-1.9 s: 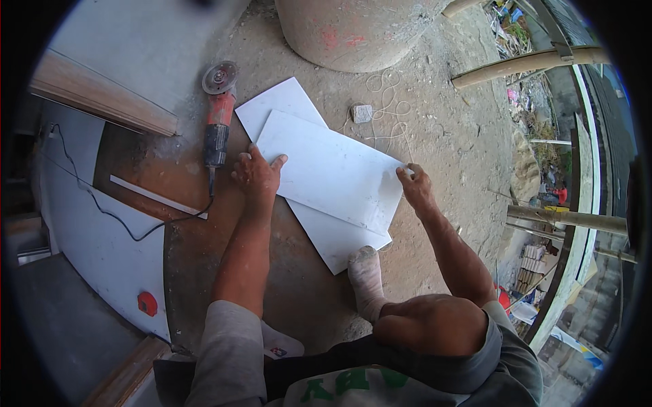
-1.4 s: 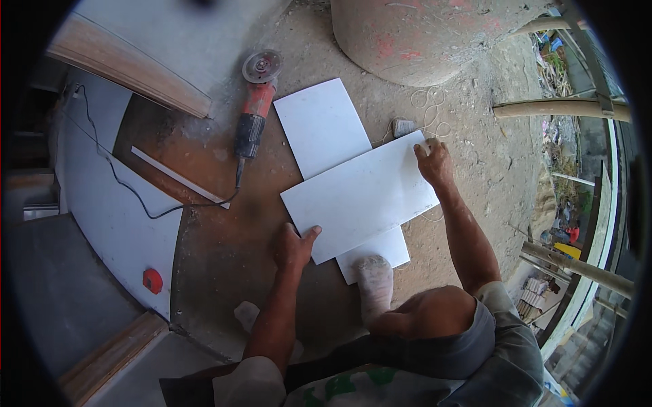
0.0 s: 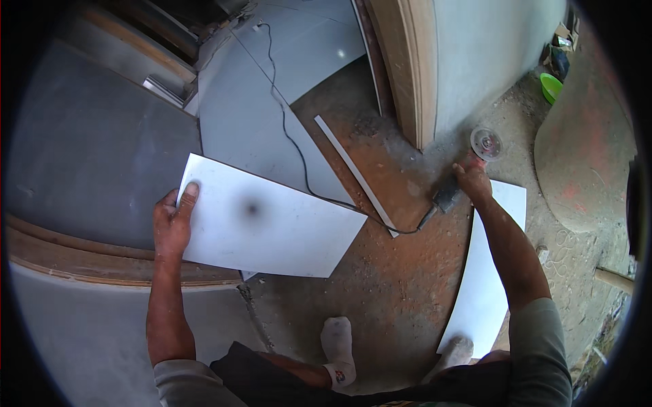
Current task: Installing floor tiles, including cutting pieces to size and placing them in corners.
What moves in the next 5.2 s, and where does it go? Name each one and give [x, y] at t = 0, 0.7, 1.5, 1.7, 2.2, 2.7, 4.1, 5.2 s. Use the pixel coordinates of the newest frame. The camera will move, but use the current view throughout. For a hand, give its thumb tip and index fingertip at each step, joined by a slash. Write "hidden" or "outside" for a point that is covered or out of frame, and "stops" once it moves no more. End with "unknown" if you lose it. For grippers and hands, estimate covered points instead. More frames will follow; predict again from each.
white rectangular tile: [267, 224] [275, 185] [296, 202] [319, 206] [322, 193] [333, 191] [287, 174] [287, 174]
red and black angle grinder: [464, 175] [480, 193] [542, 191] [494, 202] [459, 207] [462, 203] [281, 152] [319, 162]
left hand: [192, 186]/[193, 198] [194, 196]/[208, 203] [223, 211]/[239, 219] [252, 210]/[264, 224] [259, 197]/[272, 209] [270, 204]/[262, 208] [292, 195]/[293, 188] [332, 211]/[335, 200]
right hand: [455, 167]/[468, 171] [475, 185]/[492, 191] [562, 156]/[540, 181] [515, 176]/[491, 196] [474, 191]/[463, 210] [463, 202]/[482, 206] [273, 163]/[306, 154] [323, 152]/[326, 165]

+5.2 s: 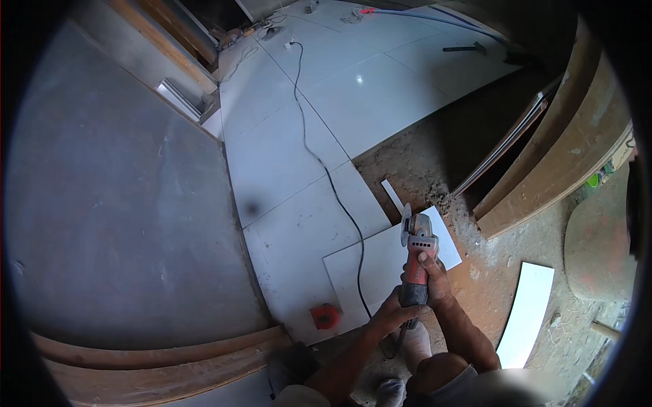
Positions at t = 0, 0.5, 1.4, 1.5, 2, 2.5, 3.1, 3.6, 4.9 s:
red and black angle grinder: [418, 260] [418, 261] [448, 260] [446, 263] [482, 273] [488, 296] stops
left hand: [425, 308]/[417, 289] [426, 309]/[423, 299] [457, 315]/[433, 295] [447, 318]/[428, 297] [377, 304]/[370, 283] unknown
right hand: [425, 253]/[413, 255] [441, 255]/[414, 256] [440, 264]/[449, 255] [439, 265]/[445, 256] [472, 276]/[482, 265] [480, 303]/[494, 287] stops

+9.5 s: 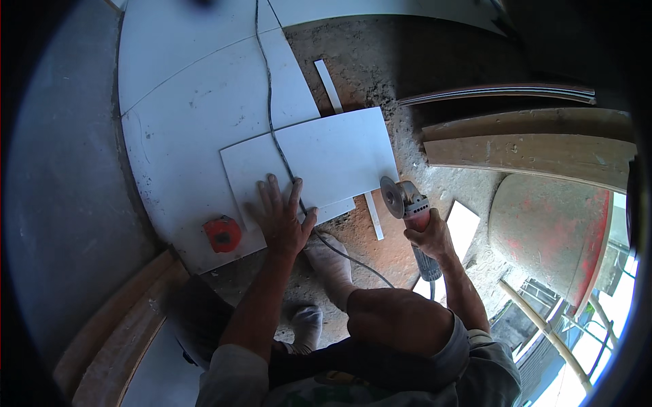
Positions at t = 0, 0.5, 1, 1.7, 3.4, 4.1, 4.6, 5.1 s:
red and black angle grinder: [418, 224] [417, 219] [416, 216] [416, 213] [416, 204] [414, 200] [415, 190] [415, 188]
right hand: [409, 232]/[425, 218] [408, 227]/[425, 214] [409, 224]/[425, 212] [408, 219]/[425, 209] [407, 211]/[424, 200] [404, 208]/[422, 198] [406, 198]/[423, 187] [405, 195]/[423, 185]

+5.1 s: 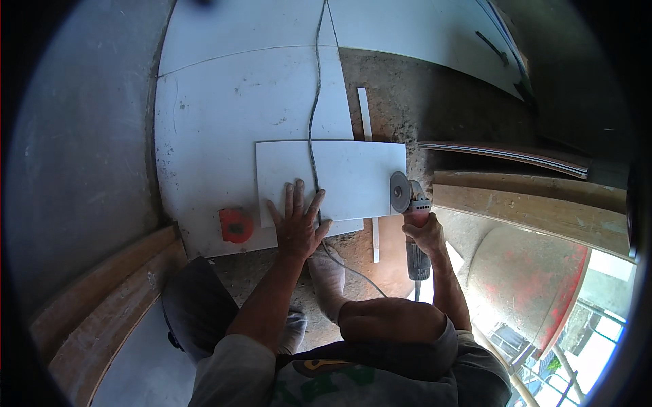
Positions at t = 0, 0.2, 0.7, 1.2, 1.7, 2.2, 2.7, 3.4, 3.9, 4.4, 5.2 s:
red and black angle grinder: [417, 222] [416, 220] [414, 219] [414, 217] [417, 207] [417, 204] [417, 202] [417, 196] [416, 193] [418, 185] [415, 185]
right hand: [407, 226]/[423, 221] [407, 225]/[422, 219] [406, 224]/[420, 218] [405, 222]/[421, 216] [405, 211]/[422, 205] [406, 208]/[422, 201] [407, 207]/[422, 196] [406, 201]/[420, 195] [405, 198]/[419, 187] [408, 188]/[420, 180] [406, 187]/[420, 177]

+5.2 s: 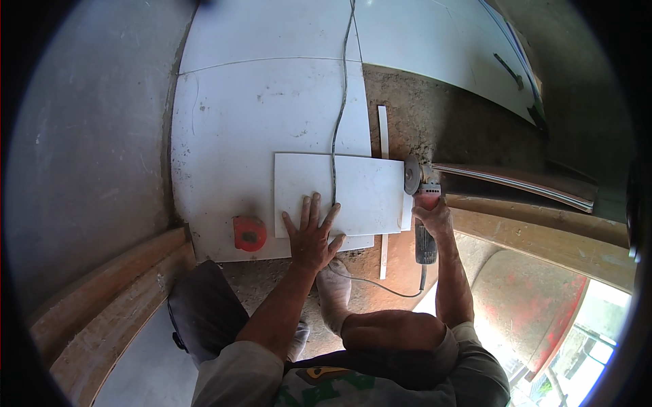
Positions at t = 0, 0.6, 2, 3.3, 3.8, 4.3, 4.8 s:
white rectangular tile: hidden hidden [339, 194] [354, 191] [355, 191] [374, 193] [377, 195]
red and black angle grinder: [426, 206] [428, 213] [430, 231] [418, 214] [414, 209] [424, 221] [435, 238]
right hand: [417, 207]/[432, 198] [421, 214]/[434, 206] [425, 234]/[431, 224] [415, 217]/[415, 208] [413, 211]/[408, 203] [422, 224]/[419, 215] [429, 241]/[434, 234]

